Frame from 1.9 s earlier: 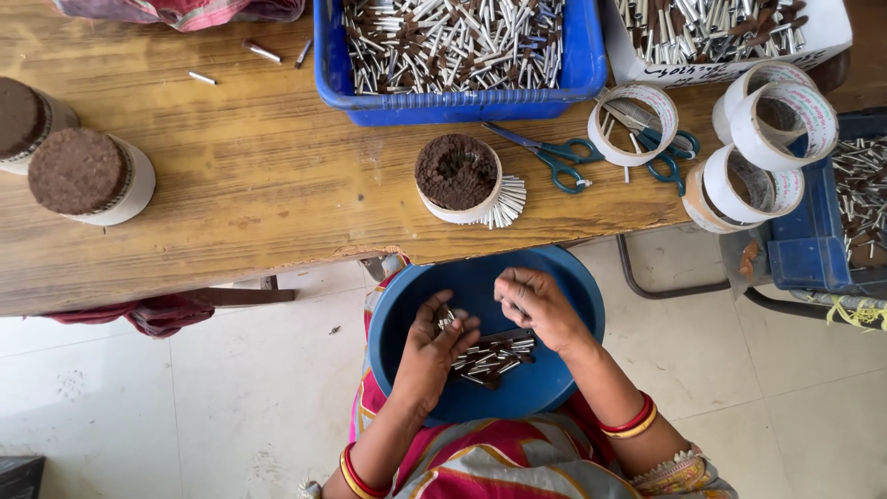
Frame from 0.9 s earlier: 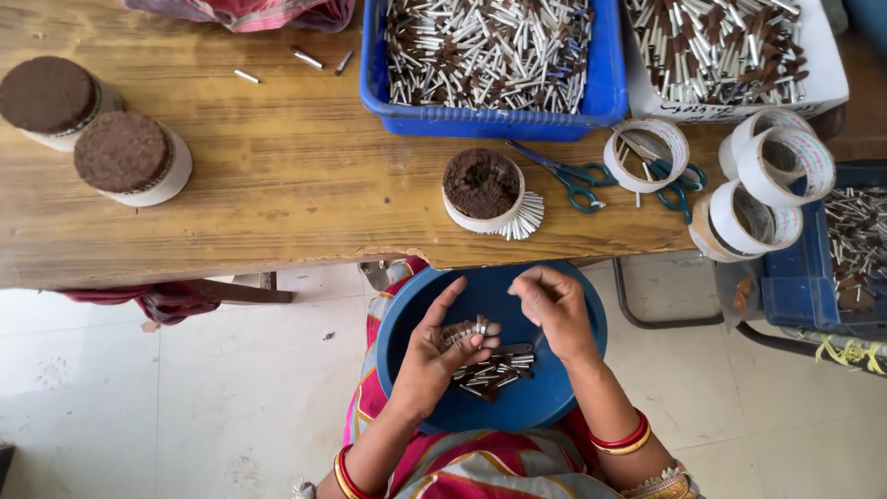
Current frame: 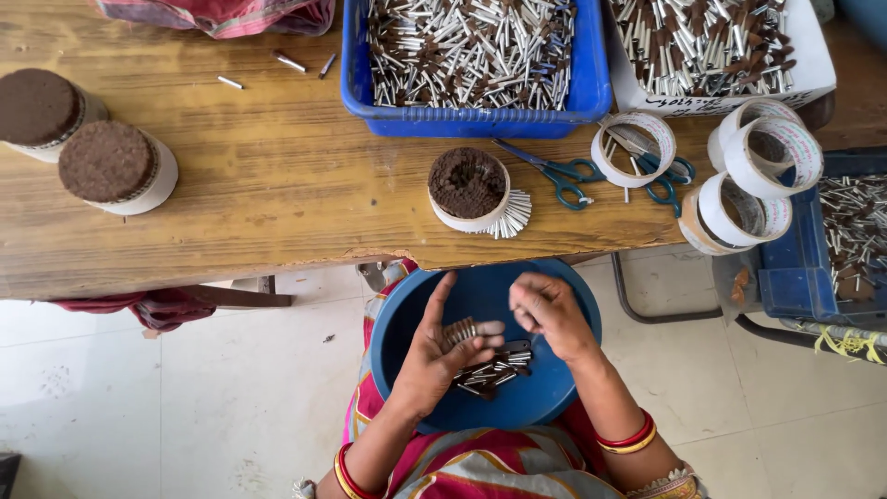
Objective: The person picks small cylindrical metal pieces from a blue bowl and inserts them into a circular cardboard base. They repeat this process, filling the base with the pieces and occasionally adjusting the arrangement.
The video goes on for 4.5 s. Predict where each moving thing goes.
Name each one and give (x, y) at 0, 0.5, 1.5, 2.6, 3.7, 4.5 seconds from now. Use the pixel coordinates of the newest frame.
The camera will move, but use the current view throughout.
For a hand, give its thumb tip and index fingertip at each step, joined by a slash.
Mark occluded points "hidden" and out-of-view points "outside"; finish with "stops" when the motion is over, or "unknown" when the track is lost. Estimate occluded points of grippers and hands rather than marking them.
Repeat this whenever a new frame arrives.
cardboard ring packed with metal pieces: (468, 189) (468, 189) (468, 189) (468, 189) (481, 180) (472, 164)
left hand: (479, 343)/(451, 278) (482, 346)/(457, 280) (483, 339)/(457, 276) (416, 299)/(445, 274) (484, 220)/(430, 113) (473, 213)/(421, 112)
right hand: (504, 301)/(501, 309) (500, 306)/(499, 313) (475, 311)/(479, 316) (448, 349)/(465, 333) (490, 228)/(503, 125) (463, 189)/(485, 172)

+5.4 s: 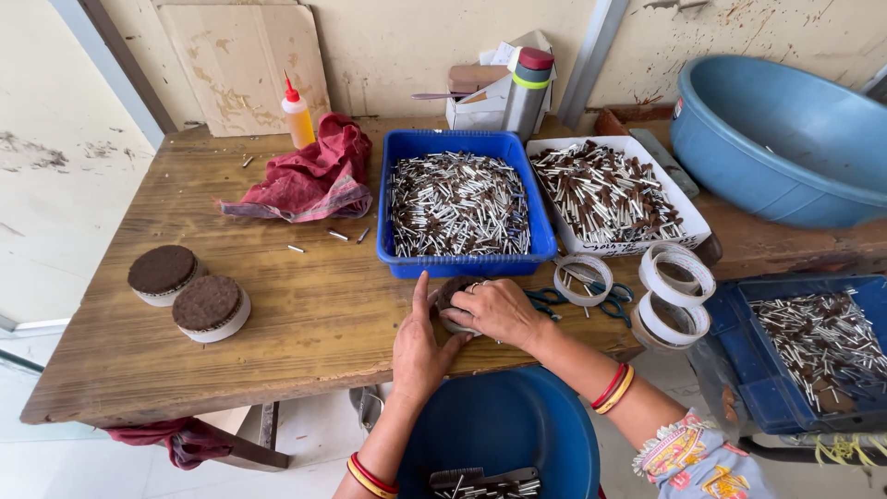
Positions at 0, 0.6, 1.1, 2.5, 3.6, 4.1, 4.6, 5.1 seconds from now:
bunch of small metal cylinders: hidden hidden (480, 454) (472, 445) (465, 438) (466, 441) stops
left hand: (469, 338)/(417, 272) (515, 416)/(485, 318) (505, 460)/(474, 405) (498, 448)/(479, 399) (490, 443)/(476, 397) (488, 445)/(473, 397) stops
right hand: (447, 315)/(466, 308) (464, 390)/(479, 376) (518, 447)/(488, 427) (503, 419)/(502, 417) (493, 428)/(488, 428) (510, 417)/(504, 420) (497, 414)/(494, 416) (502, 418)/(499, 429)

